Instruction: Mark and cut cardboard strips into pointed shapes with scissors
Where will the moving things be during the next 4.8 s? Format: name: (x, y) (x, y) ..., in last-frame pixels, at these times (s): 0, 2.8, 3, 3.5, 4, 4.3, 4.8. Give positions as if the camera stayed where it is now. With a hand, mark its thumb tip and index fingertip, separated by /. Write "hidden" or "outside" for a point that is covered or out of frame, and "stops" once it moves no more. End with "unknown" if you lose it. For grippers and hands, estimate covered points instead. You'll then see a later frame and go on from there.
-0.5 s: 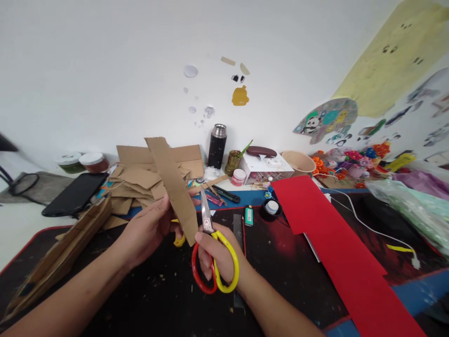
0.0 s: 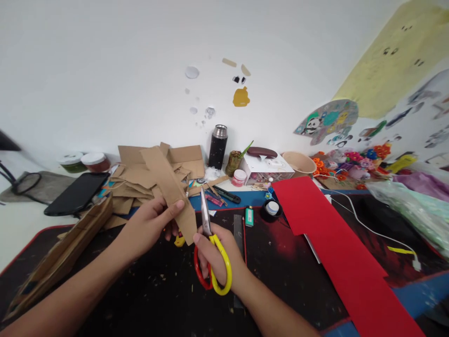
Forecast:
brown cardboard strip: (170, 191) (138, 172) (139, 173) stops
scissors with red and yellow handles: (210, 243) (176, 258) stops
left hand: (187, 200)/(181, 214) (148, 176)/(144, 188) (149, 177)/(145, 189) (151, 179)/(146, 192) (151, 180)/(146, 193) (152, 180)/(146, 194) (151, 181)/(142, 195)
right hand: (190, 231)/(194, 241) (143, 271)/(157, 264) (146, 268)/(157, 264) (148, 268)/(157, 265) (149, 269)/(157, 267) stops

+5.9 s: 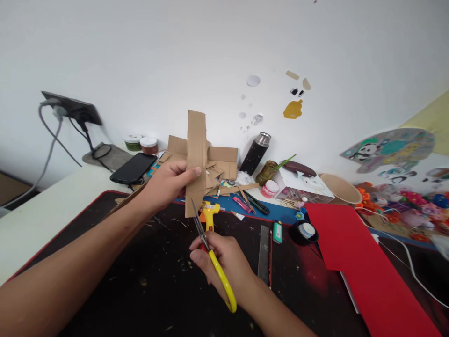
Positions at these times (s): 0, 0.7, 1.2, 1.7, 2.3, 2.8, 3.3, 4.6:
left hand: (206, 171)/(194, 182) (207, 171)/(199, 180) (206, 172)/(199, 181) (207, 176)/(198, 185) (205, 176)/(196, 187) (205, 174)/(196, 187) (207, 174)/(199, 186) (200, 163)/(189, 179)
right hand: (186, 252)/(190, 256) (187, 250)/(191, 258) (188, 248)/(195, 260) (194, 248)/(200, 260) (197, 247)/(205, 260) (189, 255)/(196, 262) (182, 264)/(193, 258) (188, 259)/(196, 267)

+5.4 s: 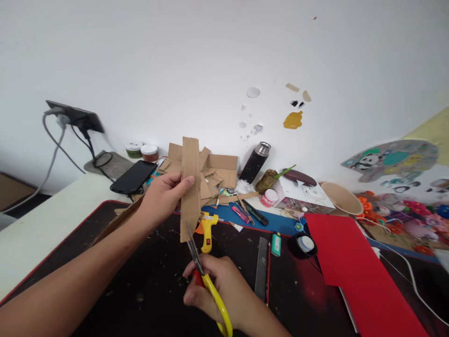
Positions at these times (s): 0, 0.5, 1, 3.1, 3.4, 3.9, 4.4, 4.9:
brown cardboard strip: (191, 188) (194, 191) (194, 192) (196, 194) stops
left hand: (199, 179)/(193, 191) (202, 183)/(194, 194) (203, 183)/(195, 194) (202, 185)/(193, 197) (206, 188)/(198, 199) (203, 187)/(195, 198) stops
right hand: (169, 313)/(182, 283) (175, 289)/(183, 280) (183, 275)/(193, 283) outside/(182, 287) (170, 305)/(184, 287) (178, 283)/(186, 285) (186, 275)/(196, 286) (191, 275)/(200, 285)

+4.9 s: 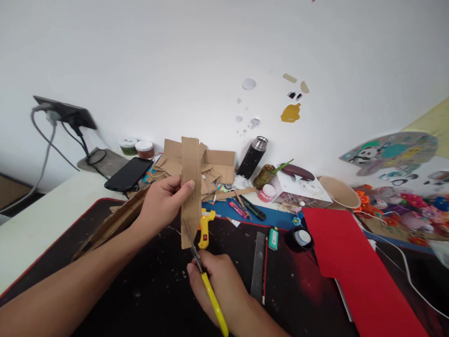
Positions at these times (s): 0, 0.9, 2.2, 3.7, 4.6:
left hand: (196, 184)/(190, 195) (198, 185)/(187, 199) (201, 183)/(187, 198) (203, 188)/(196, 196) (203, 189)/(193, 201)
right hand: (187, 271)/(197, 280) (188, 270)/(189, 278) outside/(180, 278) (183, 274)/(192, 284) (187, 272)/(190, 281)

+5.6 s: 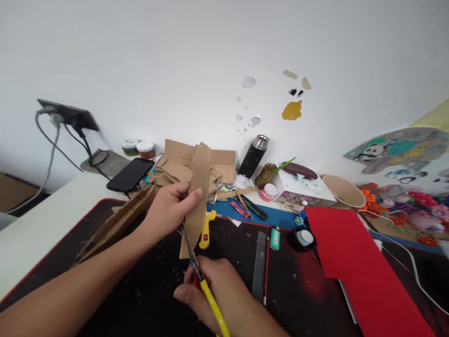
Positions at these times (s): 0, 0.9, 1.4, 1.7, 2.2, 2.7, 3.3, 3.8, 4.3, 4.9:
brown cardboard strip: hidden (200, 200) (199, 199) (191, 199) (187, 193) (188, 194) (192, 194) (195, 192) (204, 209) (199, 240)
scissors with red and yellow handles: (201, 281) (203, 279) (204, 277) (200, 281) (197, 283) (225, 256) (223, 254) (224, 248) (232, 245) (241, 239)
right hand: (169, 295)/(184, 292) (177, 283)/(186, 288) (184, 275)/(193, 287) (184, 277)/(194, 288) (179, 283)/(190, 294) (214, 236)/(208, 251) (207, 240)/(203, 249) (204, 238)/(207, 245) (218, 232)/(216, 239) (235, 221)/(224, 228)

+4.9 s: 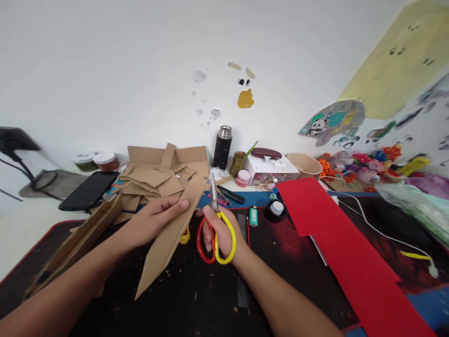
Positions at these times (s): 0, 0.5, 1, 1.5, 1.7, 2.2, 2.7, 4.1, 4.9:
brown cardboard strip: (172, 231) (166, 253) (171, 206) (166, 180) (152, 171) (138, 164) (147, 169) (151, 171) (153, 170)
scissors with red and yellow handles: (215, 221) (224, 213) (231, 211) (209, 228) (207, 228) (199, 236) (198, 240) stops
left hand: (193, 202)/(189, 218) (195, 213)/(195, 233) (202, 213)/(196, 228) (183, 189)/(180, 204) (170, 180)/(168, 194) (155, 171)/(156, 184) (169, 178)/(166, 195) (174, 180)/(168, 197) (176, 181)/(169, 197)
right hand: (205, 203)/(200, 217) (213, 196)/(216, 213) (223, 191)/(223, 210) (195, 211)/(193, 224) (200, 212)/(185, 224) (186, 228)/(178, 236) (178, 236)/(177, 243) (174, 235)/(178, 243) (175, 239)/(179, 248)

